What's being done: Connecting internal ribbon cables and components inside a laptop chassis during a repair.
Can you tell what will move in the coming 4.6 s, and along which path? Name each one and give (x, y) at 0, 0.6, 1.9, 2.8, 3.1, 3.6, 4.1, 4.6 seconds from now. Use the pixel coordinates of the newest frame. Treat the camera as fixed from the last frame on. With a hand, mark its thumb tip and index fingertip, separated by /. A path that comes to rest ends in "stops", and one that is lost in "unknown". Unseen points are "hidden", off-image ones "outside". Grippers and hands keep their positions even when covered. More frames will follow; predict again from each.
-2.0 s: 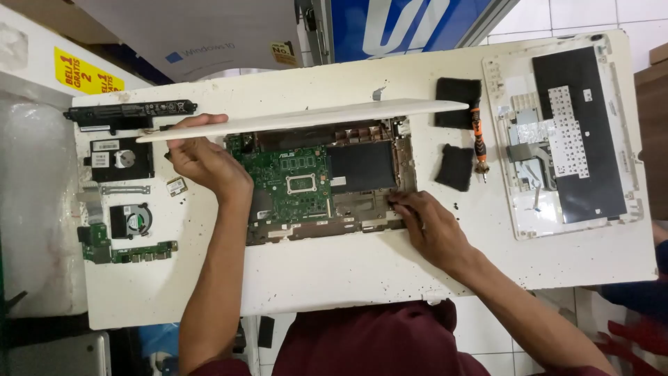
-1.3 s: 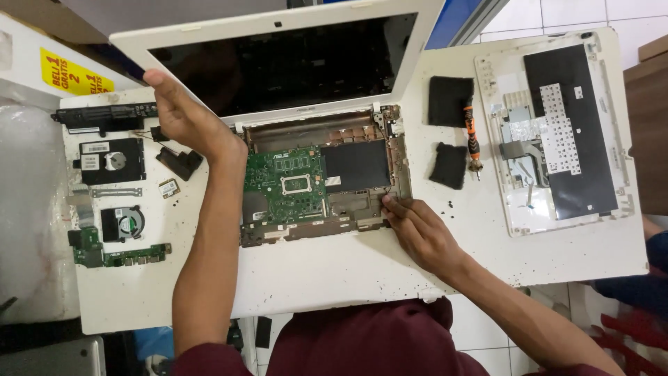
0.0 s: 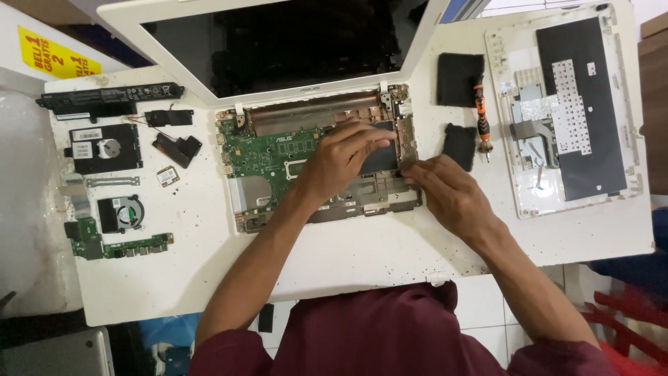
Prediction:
right hand: (414, 173)/(402, 171) (418, 174)/(412, 173) (398, 180)/(400, 174) (397, 182)/(400, 177) (392, 185)/(394, 180) (380, 189)/(383, 184) (385, 183)/(389, 177) (390, 178)/(385, 173)

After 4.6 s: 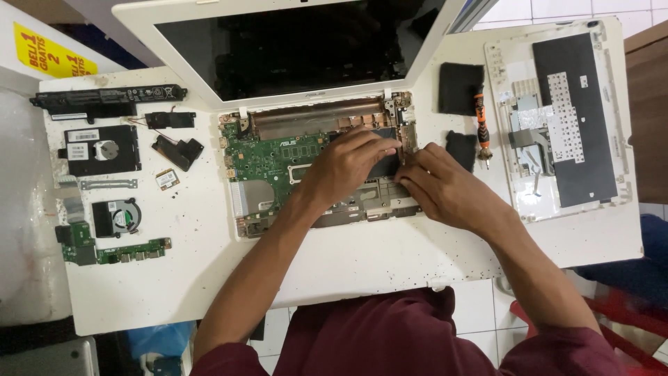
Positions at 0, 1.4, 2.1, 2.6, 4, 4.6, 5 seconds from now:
small black scouring pad scrap: hidden (400, 193) (407, 195) hidden hidden (396, 180) (386, 183)
right hand: (398, 182)/(393, 177) (403, 189)/(389, 190) (411, 194)/(412, 198) (400, 186)/(405, 186) (399, 187)/(397, 181) (401, 184)/(400, 178) (390, 184)/(387, 182)

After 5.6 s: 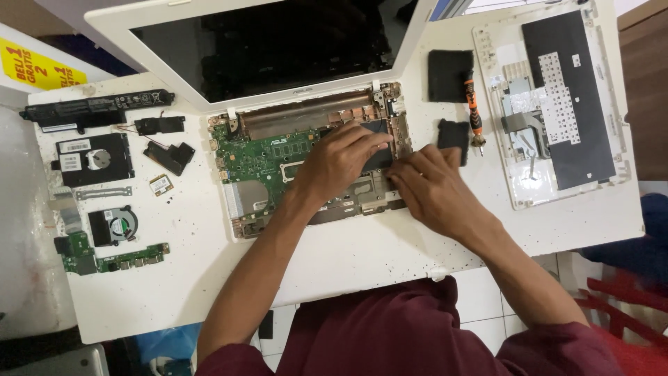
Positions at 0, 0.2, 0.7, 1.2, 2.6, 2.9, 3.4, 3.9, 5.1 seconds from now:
small black scouring pad scrap: (386, 178) (389, 179) (399, 181) (401, 195) (400, 205) (402, 204) (418, 198) (418, 200) (422, 190)
left hand: (382, 148)/(388, 139) (383, 147)/(389, 139) (383, 147)/(390, 139) (389, 155)/(397, 149) (390, 159)/(398, 156) stops
right hand: (395, 177)/(393, 175) (400, 181)/(393, 177) (403, 179)/(395, 176) (404, 195)/(404, 198) (410, 206)/(408, 206) (412, 206)/(410, 205) (425, 196)/(421, 195) (422, 200)/(423, 200) (430, 185)/(425, 188)

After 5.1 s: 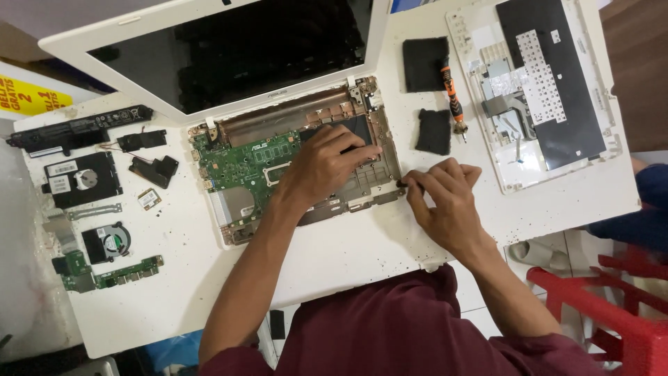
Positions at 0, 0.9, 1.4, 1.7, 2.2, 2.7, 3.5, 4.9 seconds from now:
small black scouring pad scrap: (402, 184) (398, 181) (394, 171) (398, 159) (386, 160) (389, 151) (383, 153) (381, 163)
right hand: (409, 177)/(405, 181) (407, 174)/(399, 177) (395, 167)/(400, 169) (395, 156)/(396, 156) (384, 159)/(389, 158) (395, 153)/(392, 151) (385, 160)/(383, 153) (389, 163)/(385, 155)

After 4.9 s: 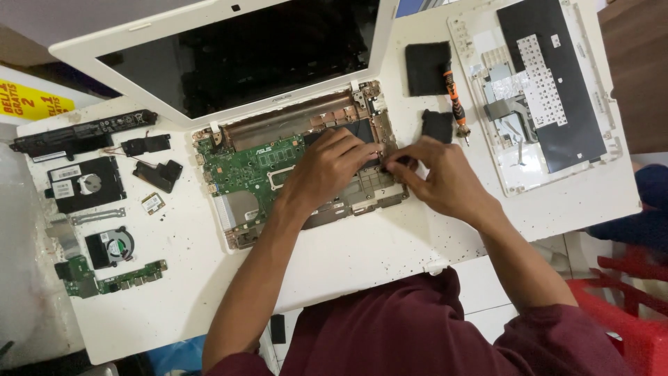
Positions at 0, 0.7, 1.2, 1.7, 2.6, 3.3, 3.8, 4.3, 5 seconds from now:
small black scouring pad scrap: (385, 167) (394, 168) (399, 169) (404, 139) (412, 132) (391, 154) (391, 133) (382, 147) (391, 135)
right hand: (393, 167)/(389, 159) (409, 155)/(407, 151) (391, 177)/(390, 172) (400, 140)/(396, 132) (413, 148)/(412, 133) (396, 159)/(392, 152) (396, 133)/(393, 128) (385, 149)/(377, 142) (390, 133)/(389, 127)

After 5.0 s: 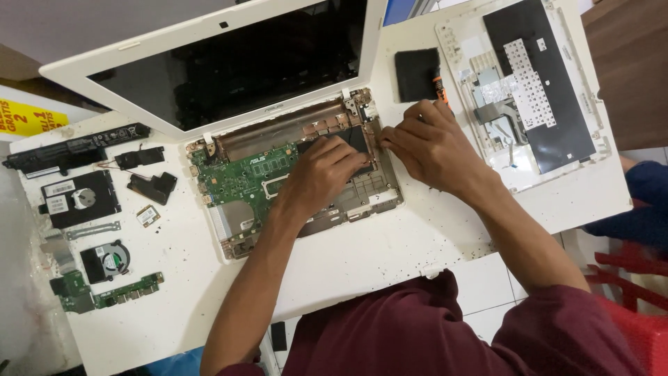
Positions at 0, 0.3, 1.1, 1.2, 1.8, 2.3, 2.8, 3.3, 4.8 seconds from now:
small black scouring pad scrap: (383, 143) (378, 150) (378, 131) (375, 142) (376, 137) (377, 129) (380, 130) (373, 137) (373, 135)
right hand: (383, 141)/(381, 135) (380, 146)/(381, 141) (379, 129)/(379, 124) (372, 142)/(370, 138) (376, 138)/(374, 134) (379, 128)/(377, 124) (380, 127)/(380, 123) (377, 136)/(375, 133) (372, 132)/(372, 129)

